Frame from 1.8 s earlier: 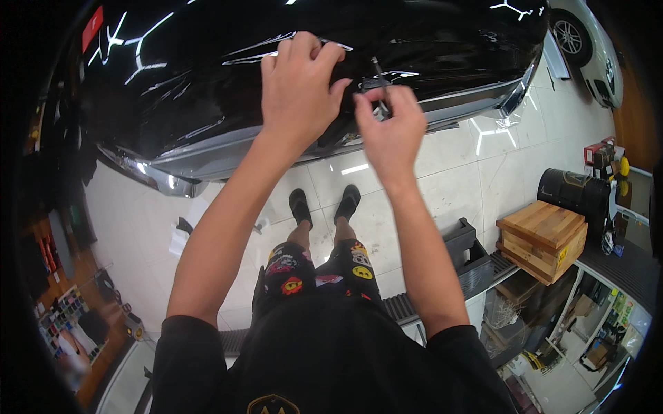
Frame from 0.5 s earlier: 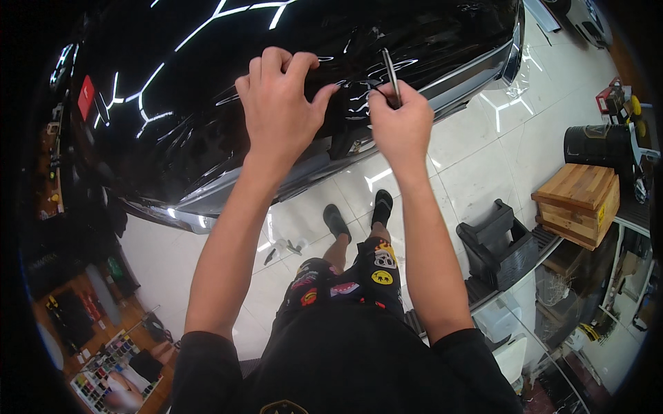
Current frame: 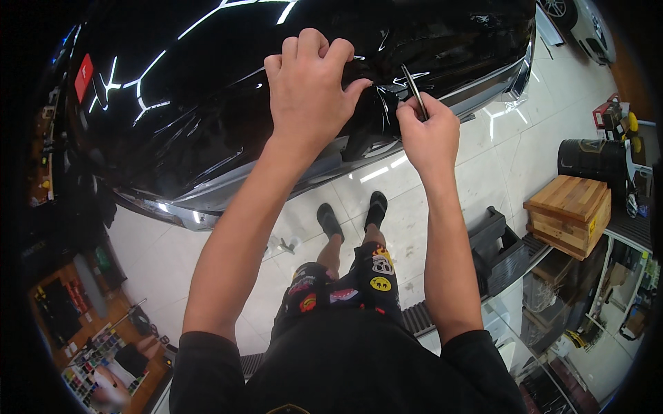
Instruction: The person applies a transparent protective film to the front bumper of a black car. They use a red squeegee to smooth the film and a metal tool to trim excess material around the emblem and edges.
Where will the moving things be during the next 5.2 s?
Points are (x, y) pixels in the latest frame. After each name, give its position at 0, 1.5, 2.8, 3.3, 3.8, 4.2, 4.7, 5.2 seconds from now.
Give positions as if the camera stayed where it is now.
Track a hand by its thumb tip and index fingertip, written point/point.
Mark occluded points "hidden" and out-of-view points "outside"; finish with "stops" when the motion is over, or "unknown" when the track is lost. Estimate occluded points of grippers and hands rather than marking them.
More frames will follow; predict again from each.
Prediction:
slim metal utility knife: (414, 92) (342, 136) (345, 166) (350, 190) (424, 124) (400, 77) (395, 75) (415, 83)
glossy protective film sheet: (321, 98) (339, 110) (329, 121) (332, 122) (313, 94) (304, 97) (294, 102) (291, 105)
left hand: (362, 82)/(350, 59) (389, 101)/(404, 89) (395, 94)/(405, 81) (395, 103)/(407, 89) (354, 116)/(351, 111) (361, 98)/(358, 89) (371, 89)/(360, 92) (373, 87)/(358, 93)
right hand: (403, 105)/(406, 113) (336, 128)/(341, 126) (339, 162)/(343, 164) (346, 185)/(346, 186) (405, 133)/(416, 119) (381, 96)/(397, 90) (386, 89)/(393, 94) (395, 90)/(395, 100)

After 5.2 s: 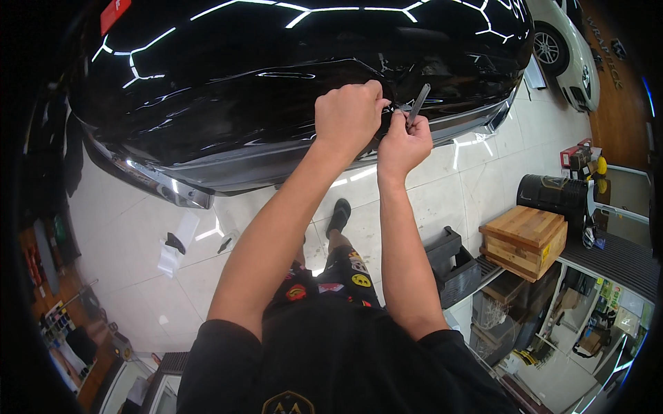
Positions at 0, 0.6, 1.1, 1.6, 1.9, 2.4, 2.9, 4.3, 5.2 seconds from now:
slim metal utility knife: (417, 107) (418, 121) (444, 120) (406, 175) (378, 168) (364, 142) (362, 137) (363, 143) (358, 168)
glossy protective film sheet: (316, 101) (314, 104) (330, 100) (338, 99) (352, 99) (338, 98) (335, 96) (335, 96) (327, 98)
left hand: (384, 103)/(371, 105) (386, 103)/(371, 103) (389, 119)/(374, 120) (388, 123)/(390, 136) (387, 145)/(394, 131) (404, 165)/(403, 156) (406, 165)/(405, 158) (409, 166)/(412, 165) (404, 151)/(401, 155)
right hand: (399, 109)/(397, 117) (397, 116)/(395, 122) (428, 123)/(434, 118) (414, 188)/(397, 177) (388, 163)/(365, 155) (373, 133)/(352, 131) (371, 129)/(351, 126) (366, 137)/(350, 136) (358, 167)/(346, 168)

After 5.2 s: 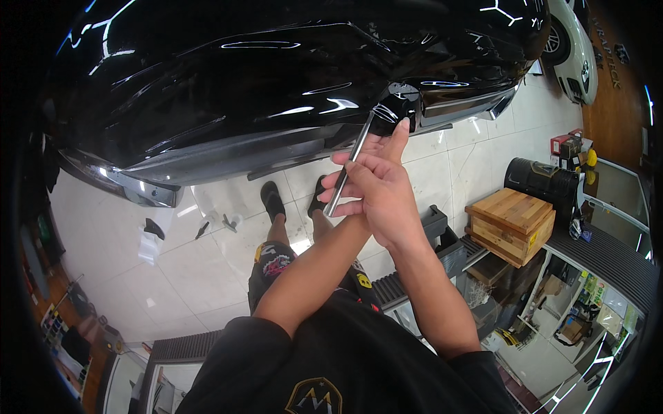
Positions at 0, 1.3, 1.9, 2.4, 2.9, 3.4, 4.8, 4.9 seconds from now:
glossy protective film sheet: (316, 78) (328, 83) (328, 83) (285, 61) (311, 54) (279, 71) stops
small black film scrap: (391, 114) (394, 199) stops
left hand: (404, 139)/(397, 141) (303, 231)/(302, 217) (322, 218)/(320, 198) (340, 77)/(347, 48) (350, 88)/(362, 76) (241, 103)/(261, 62) (191, 88)/(196, 75) (194, 83)/(198, 71)
right hand: (350, 161)/(335, 160) (457, 382)/(464, 378) (476, 126)/(483, 107) (402, 48)/(403, 39) (414, 88)/(400, 62) (423, 79)/(415, 64) (415, 47)/(425, 42) (414, 47)/(425, 42)

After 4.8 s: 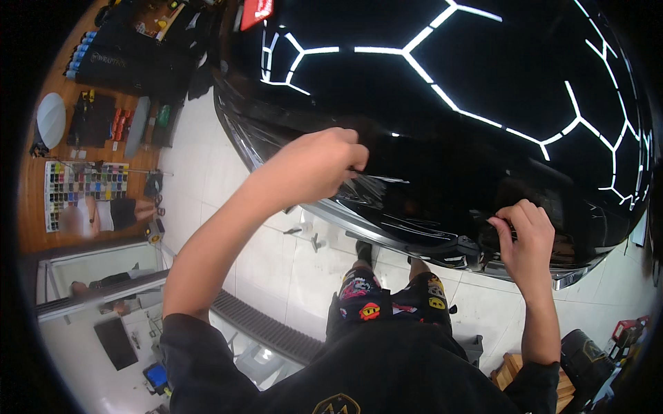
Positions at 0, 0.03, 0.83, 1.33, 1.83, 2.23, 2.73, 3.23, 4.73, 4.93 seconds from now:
glossy protective film sheet: (399, 202) (396, 203) (402, 210) (397, 211) (396, 208) (403, 204) (382, 204) (371, 201) (339, 179) (338, 183)
left hand: (344, 175)/(351, 168) (347, 173)/(353, 166) (384, 174)/(384, 157) (386, 158)/(380, 148) (387, 168)/(390, 151) (384, 185)/(403, 162) (407, 180)/(410, 162) (415, 184)/(415, 164) (362, 195)/(369, 212) (371, 198)/(377, 216)
right hand: (496, 219)/(503, 220) (496, 219)/(503, 219) (398, 221)/(396, 218) (388, 216)/(382, 224) (391, 216)/(388, 221) (385, 207)/(390, 213) (377, 206)/(374, 217) (389, 198)/(381, 214) (363, 248)/(366, 240) (329, 316)/(323, 296)

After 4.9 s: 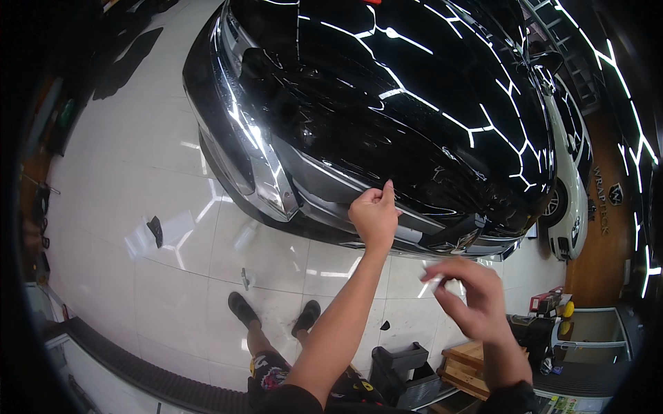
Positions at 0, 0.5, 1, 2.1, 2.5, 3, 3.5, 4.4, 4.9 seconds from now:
red squeegee: (373, 2) outside (269, 111) (340, 139) (378, 158) (352, 174) (314, 137) (296, 97) (325, 125)
glossy protective film sheet: (383, 155) (385, 143) (388, 149) (415, 164) (391, 145) (387, 146) (403, 156) (383, 144) (402, 163)
left hand: (392, 180)/(393, 200) (391, 179)/(391, 197) (396, 179)/(396, 196) (406, 184)/(403, 196) (396, 182)/(394, 194) (401, 190)/(395, 194) (409, 195)/(408, 209) (417, 204)/(413, 219) (404, 192)/(404, 205)
right hand: (440, 288)/(429, 266) outside (302, 84)/(278, 84) (387, 133)/(351, 129) (413, 169)/(384, 149) (378, 188)/(359, 157) (337, 162)/(333, 129) (328, 132)/(331, 112) (327, 146)/(333, 132)

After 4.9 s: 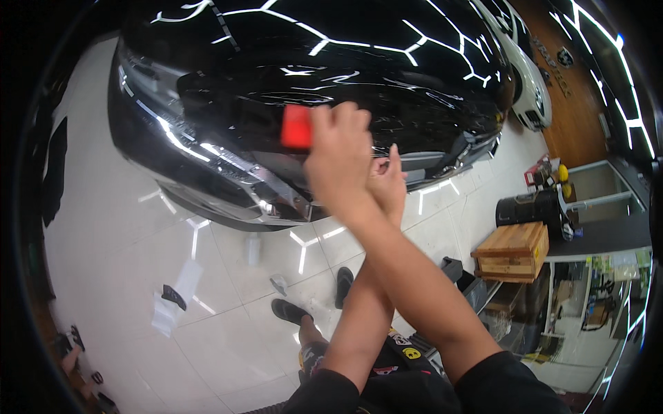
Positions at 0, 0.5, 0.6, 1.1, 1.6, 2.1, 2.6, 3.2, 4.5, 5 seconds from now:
red squeegee: (299, 126) (412, 135) (334, 140) (342, 130) (436, 134) (445, 132) (383, 123) (432, 124) (456, 137) (429, 129)
glossy protective film sheet: (373, 119) (367, 122) (377, 119) (369, 117) (374, 120) (376, 120) (376, 119) (371, 116) (371, 109) (358, 117)
left hand: (388, 146)/(392, 156) (383, 151)/(382, 162) (379, 151)/(381, 160) (374, 155)/(373, 155) (373, 150)/(367, 162) (367, 148)/(361, 161) (360, 145)/(356, 158) (359, 146)/(353, 159) (369, 144)/(365, 160) (375, 149)/(373, 165)
right hand: (308, 143)/(307, 127) (400, 135)/(398, 141) (351, 141)/(354, 147) (367, 151)/(362, 124) (422, 148)/(424, 129) (427, 132)/(430, 125) (412, 128)/(413, 125) (436, 129)/(437, 129) (445, 140)/(450, 136) (420, 139)/(422, 131)

